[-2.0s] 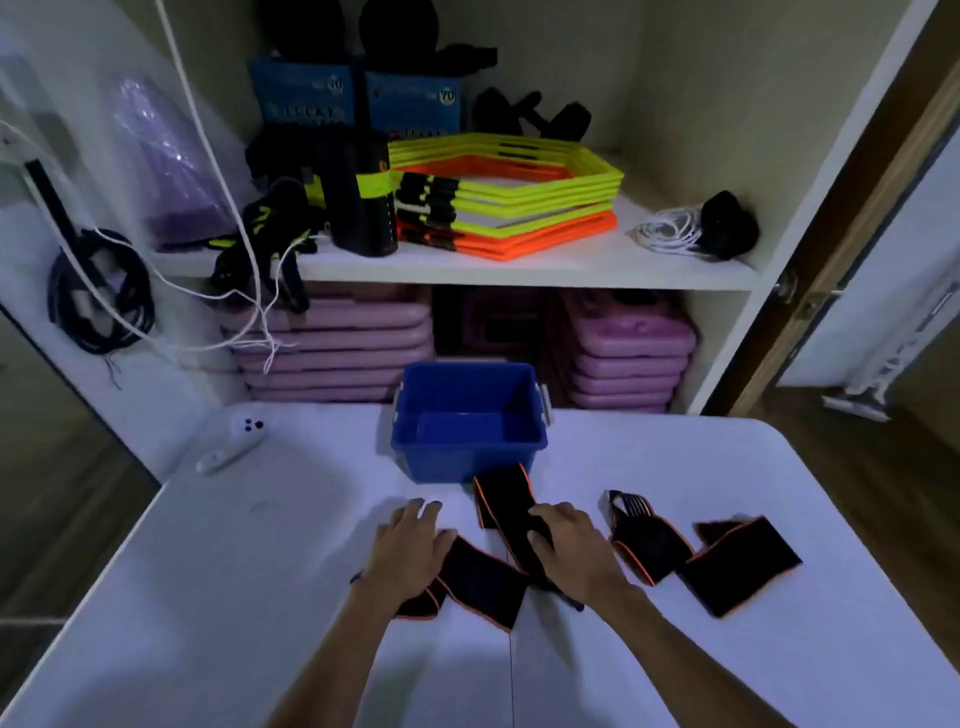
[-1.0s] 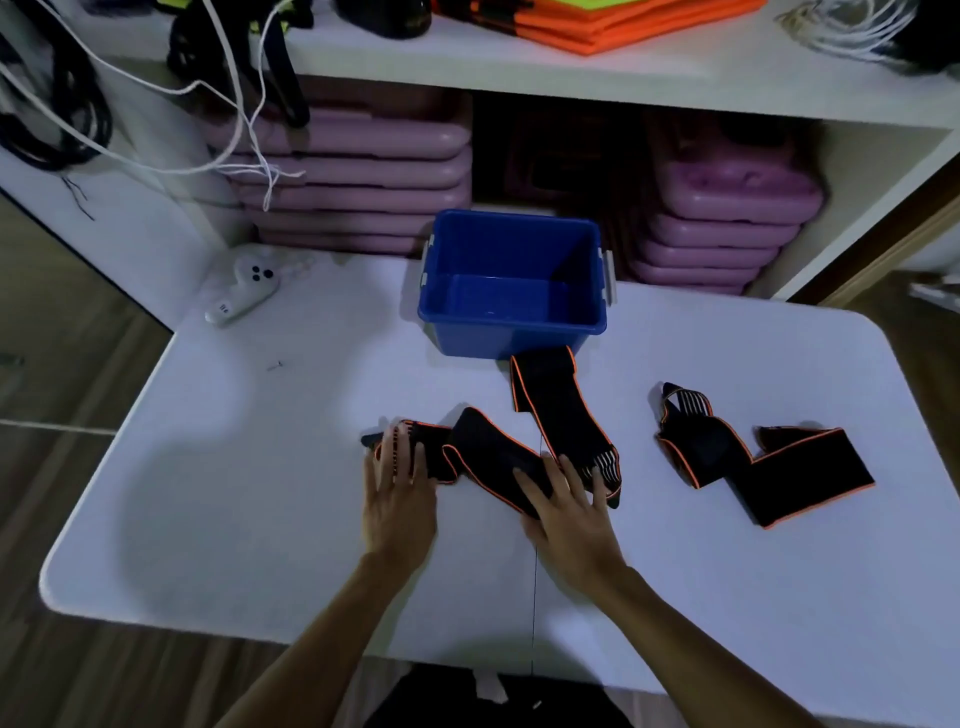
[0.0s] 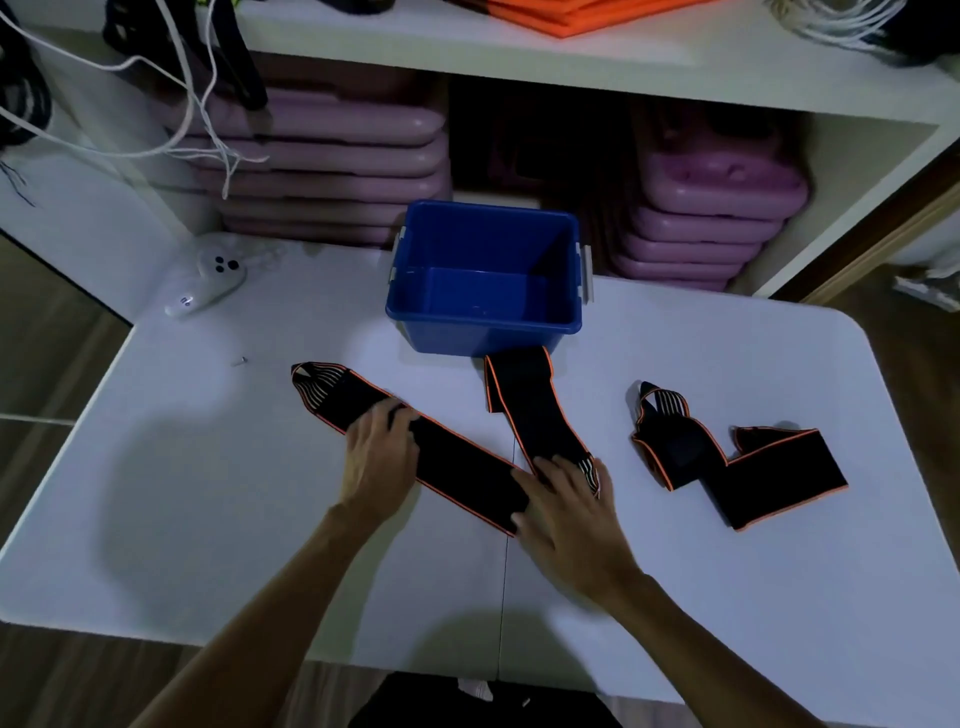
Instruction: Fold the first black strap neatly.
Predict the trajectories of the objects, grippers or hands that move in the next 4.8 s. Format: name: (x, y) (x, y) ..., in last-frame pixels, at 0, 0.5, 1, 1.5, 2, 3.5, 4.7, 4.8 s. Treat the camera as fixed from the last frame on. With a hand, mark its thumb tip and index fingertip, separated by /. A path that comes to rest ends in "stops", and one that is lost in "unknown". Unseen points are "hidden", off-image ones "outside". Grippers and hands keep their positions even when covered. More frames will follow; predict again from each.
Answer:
black strap with orange edging: (427, 447) (416, 462) (416, 462) (416, 462) (346, 450) (369, 431) (369, 459) (368, 463)
black strap with orange edging: (537, 416) (542, 418) (499, 464) (426, 448) (385, 442) (386, 435) (379, 451) (379, 454)
left hand: (408, 439)/(408, 422) (591, 514)/(585, 498) (428, 484)/(396, 465) (319, 444)/(312, 425) (305, 379)/(307, 355) (298, 358)/(288, 335) (444, 581)/(414, 518) (440, 579)/(408, 518)
right hand: (524, 511)/(523, 475) (619, 500)/(593, 485) (578, 467)/(564, 406) (514, 493)/(518, 461) (433, 520)/(443, 466) (447, 545)/(460, 484) (490, 523)/(464, 508) (479, 534)/(458, 513)

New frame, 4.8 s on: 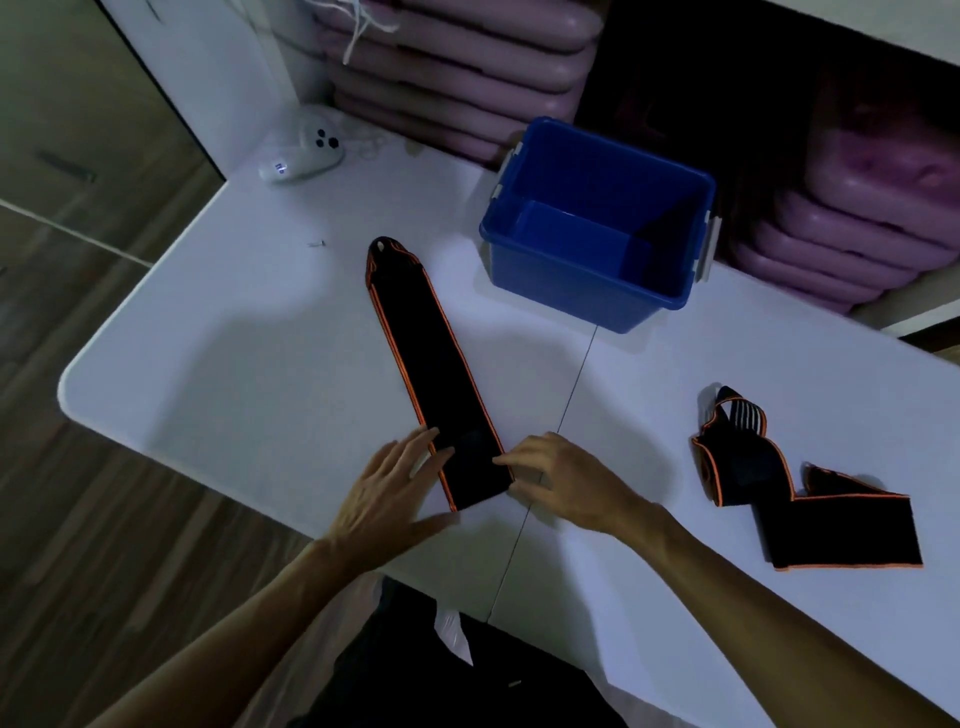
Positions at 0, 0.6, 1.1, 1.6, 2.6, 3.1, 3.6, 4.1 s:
black strap with orange edging: (435, 375) (424, 370) (421, 362) (411, 337) (412, 357) (410, 361) (402, 356) (404, 353)
black strap with orange edging: (438, 372) (429, 366) (425, 361) (420, 338) (425, 359) (426, 367) stops
left hand: (460, 513)/(443, 445) (455, 497)/(437, 433) (452, 483)/(440, 444) (440, 430)/(429, 406) (429, 400)/(411, 382) (418, 343)/(390, 311) (401, 340)/(385, 297) (403, 315)/(393, 311)
right hand: (509, 483)/(493, 456) (492, 486)/(469, 436) (496, 475)/(469, 427) (476, 418)/(479, 410) (463, 414)/(461, 378) (457, 418)/(450, 372) (448, 429)/(424, 381) (419, 473)/(420, 388)

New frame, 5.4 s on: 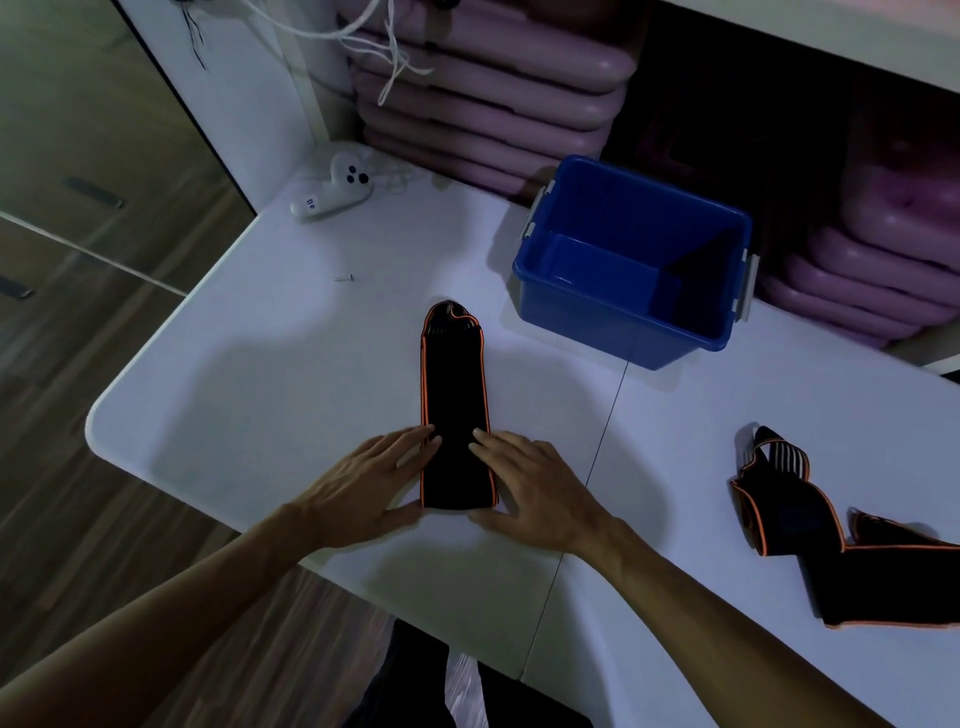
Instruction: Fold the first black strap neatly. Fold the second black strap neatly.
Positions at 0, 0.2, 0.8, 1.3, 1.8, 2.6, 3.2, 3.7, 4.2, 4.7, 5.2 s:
black strap with orange edging: (454, 408) (452, 405) (451, 400) (455, 402) (462, 417) (521, 373) (530, 353) stops
black strap with orange edging: (454, 408) (452, 405) (451, 400) (455, 402) (462, 417) (521, 373) (530, 353) stops
black strap with orange edging: (783, 504) (783, 504) (783, 504) (783, 504) (783, 504) (783, 504) (783, 504) (783, 504) (792, 514) (756, 529) (685, 525)
left hand: (427, 500)/(436, 432) (429, 487)/(439, 438) (429, 416)/(411, 402) (442, 474)/(437, 413) (440, 400)/(429, 393) (488, 404)/(501, 380) (480, 375)/(505, 346) (719, 506)/(734, 491) (763, 532)/(776, 468) (648, 523)/(693, 510) (532, 500)/(563, 525)
right hand: (468, 505)/(473, 439) (475, 481)/(473, 450) (468, 434)/(487, 380) (478, 471)/(474, 414) (479, 414)/(489, 392) (531, 438)/(539, 385) (547, 412)/(571, 356) (775, 535)/(799, 503) (823, 586)/(868, 544) (789, 570)/(789, 529) (803, 532)/(813, 504)

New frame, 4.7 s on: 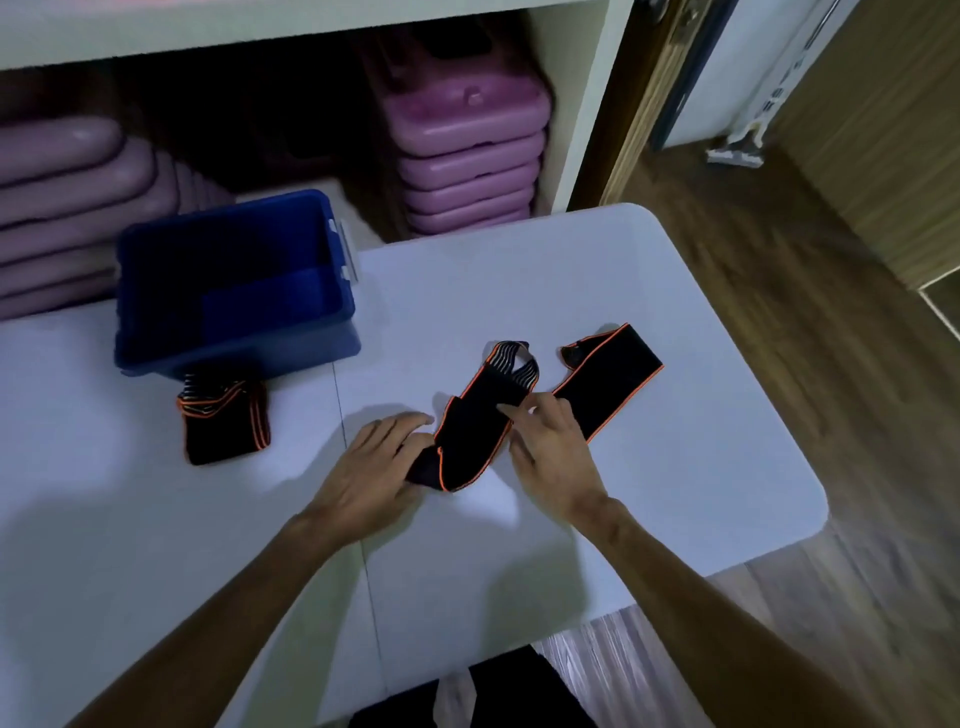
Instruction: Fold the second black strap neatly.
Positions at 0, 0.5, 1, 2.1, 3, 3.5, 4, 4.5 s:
black strap with orange edging: (474, 426) (422, 465) (415, 452) stops
black strap with orange edging: (607, 377) (607, 377) (595, 385) (446, 496) (418, 476) (421, 481) (421, 478) (438, 459)
left hand: (406, 483)/(428, 447) (293, 548)/(344, 542) (444, 477)/(478, 464) (374, 501)/(381, 477) (332, 542)/(334, 510) (327, 540)/(329, 510) (324, 519)/(329, 505) (382, 580)/(346, 492)
right hand: (519, 435)/(504, 405) (523, 396)/(521, 369) (619, 369)/(635, 339) (566, 422)/(570, 434) (500, 417)/(472, 383) (513, 381)/(525, 356) (520, 363)/(503, 356) (528, 347)/(513, 331)

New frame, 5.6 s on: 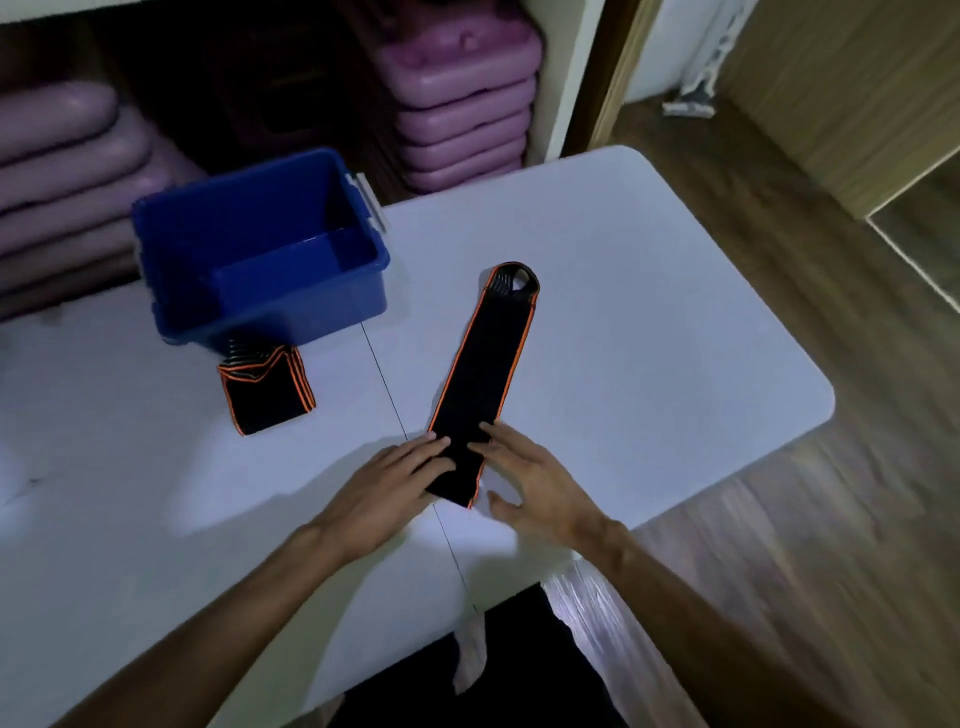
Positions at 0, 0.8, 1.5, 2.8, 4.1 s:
black strap with orange edging: (485, 383) (474, 399) (478, 392) (477, 379) (467, 379)
left hand: (432, 490)/(451, 463) (462, 438)/(450, 422) (464, 454)/(463, 429) (464, 385)/(464, 368) (451, 380)/(442, 367)
right hand: (484, 489)/(475, 443) (495, 449)/(502, 450) (498, 430)/(512, 433) (502, 389)/(502, 399) (483, 388)/(485, 378)

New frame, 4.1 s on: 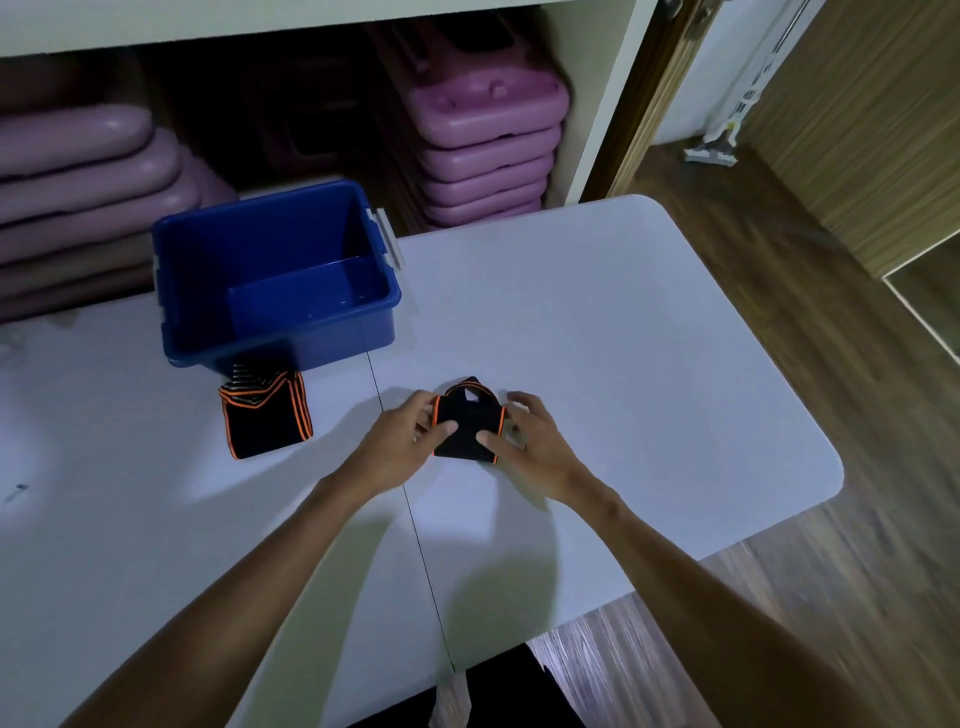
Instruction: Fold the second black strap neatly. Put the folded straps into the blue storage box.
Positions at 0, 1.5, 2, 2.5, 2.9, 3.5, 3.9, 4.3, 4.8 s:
black strap with orange edging: (266, 414) (266, 414) (266, 414) (266, 414) (266, 414) (267, 412) (272, 417) (281, 386) (300, 270)
black strap with orange edging: (266, 414) (266, 414) (266, 414) (266, 414) (266, 414) (267, 412) (272, 417) (281, 386) (300, 270)
black strap with orange edging: (468, 422) (449, 430) (345, 316) (261, 290) (255, 296) (238, 291) stops
black strap with orange edging: (468, 422) (449, 430) (345, 316) (261, 290) (255, 296) (238, 291) stops
left hand: (451, 423)/(443, 407) (425, 425)/(420, 425) (228, 316)/(235, 316) (166, 300)/(156, 281) (166, 303)/(150, 277) (207, 384)/(227, 411) (248, 414)/(251, 417) (171, 380)/(180, 386) (194, 271)/(156, 242)
right hand: (482, 434)/(486, 422) (466, 424)/(477, 413) (374, 308)/(379, 284) (271, 277)/(281, 258) (267, 282)/(281, 264) (289, 376)/(284, 387) (274, 373)/(276, 398) (292, 366)/(287, 361) (316, 240)/(320, 225)

